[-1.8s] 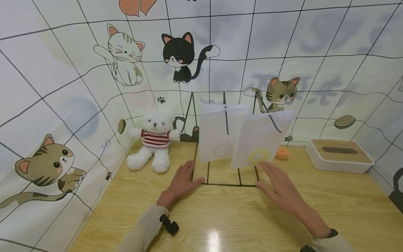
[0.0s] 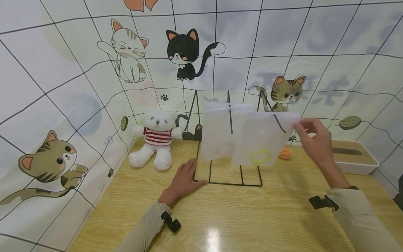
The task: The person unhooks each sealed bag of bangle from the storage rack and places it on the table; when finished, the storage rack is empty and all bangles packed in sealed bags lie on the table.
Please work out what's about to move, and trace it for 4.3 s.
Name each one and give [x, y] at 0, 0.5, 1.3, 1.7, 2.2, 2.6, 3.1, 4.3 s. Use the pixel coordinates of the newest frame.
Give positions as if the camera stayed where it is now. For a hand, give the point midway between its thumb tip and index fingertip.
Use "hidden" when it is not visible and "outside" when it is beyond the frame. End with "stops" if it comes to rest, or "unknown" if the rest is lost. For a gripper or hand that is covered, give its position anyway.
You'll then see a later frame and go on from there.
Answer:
sealed bag with yellow bangle: [264, 139] [266, 139] [270, 143] [272, 144] [276, 148] [279, 152] [288, 162] [328, 180]
right hand: [299, 124] [298, 126] [302, 128] [304, 129] [308, 133] [311, 137] [322, 144] [369, 158]

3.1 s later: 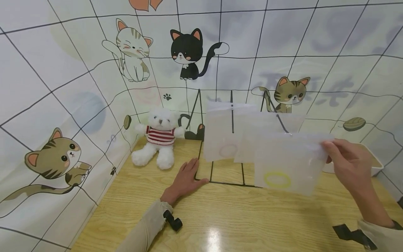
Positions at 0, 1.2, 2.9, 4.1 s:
sealed bag with yellow bangle: [290, 163] [331, 182] [339, 200] hidden
right hand: [325, 145] [374, 160] [360, 172] unknown

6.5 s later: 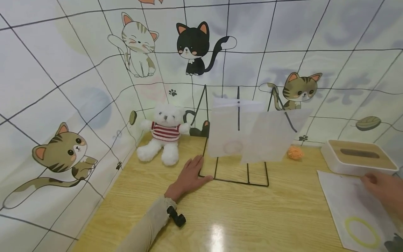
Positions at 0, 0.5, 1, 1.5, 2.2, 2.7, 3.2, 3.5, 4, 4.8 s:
sealed bag with white bangle: [272, 137] [272, 137] [272, 137] [272, 137] [272, 137] [273, 136] [276, 136] [277, 135] [279, 137] [282, 140]
right hand: [370, 178] [342, 167] [323, 161] [312, 148] [305, 130] [307, 121] [308, 118] [309, 120] [311, 120] [314, 122]

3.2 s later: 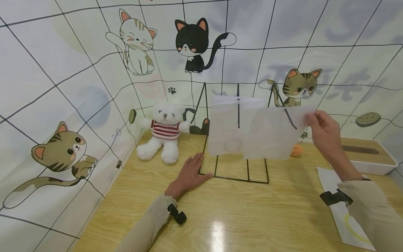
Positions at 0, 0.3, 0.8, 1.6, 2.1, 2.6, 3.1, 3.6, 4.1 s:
sealed bag with white bangle: [276, 133] [277, 132] [279, 134] [282, 137] [285, 141] [287, 145] [291, 148] [292, 153] [295, 158]
right hand: [308, 115] [309, 116] [311, 116] [314, 119] [316, 122] [320, 124] [322, 127] [324, 130] [329, 134]

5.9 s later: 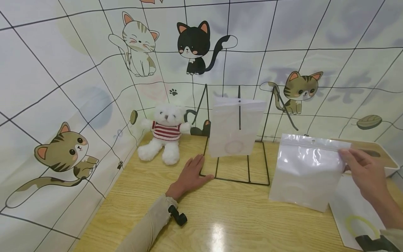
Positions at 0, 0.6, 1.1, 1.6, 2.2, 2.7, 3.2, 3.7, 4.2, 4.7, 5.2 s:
sealed bag with white bangle: [308, 173] [305, 181] [302, 188] [301, 192] [300, 195] [298, 196] stops
right hand: [344, 152] [335, 155] [325, 159] [321, 162] [318, 168] [318, 172] [318, 173] [318, 172] [313, 166] [296, 158] [281, 139]

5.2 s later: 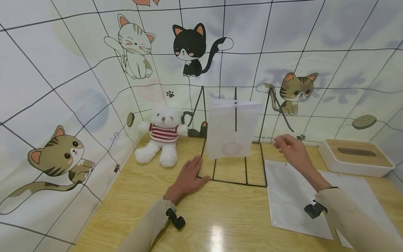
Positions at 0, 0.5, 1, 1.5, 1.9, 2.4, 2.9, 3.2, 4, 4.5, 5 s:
sealed bag with pink bangle: [232, 131] [232, 131] [232, 131] [233, 131] [234, 132] [234, 134] [234, 136] [235, 138] [236, 147] [236, 152] [236, 159]
right hand: [278, 140] [267, 126] [262, 122] [263, 116] [261, 114] [261, 116] [261, 118] [262, 119] [264, 127] [265, 132] [267, 139]

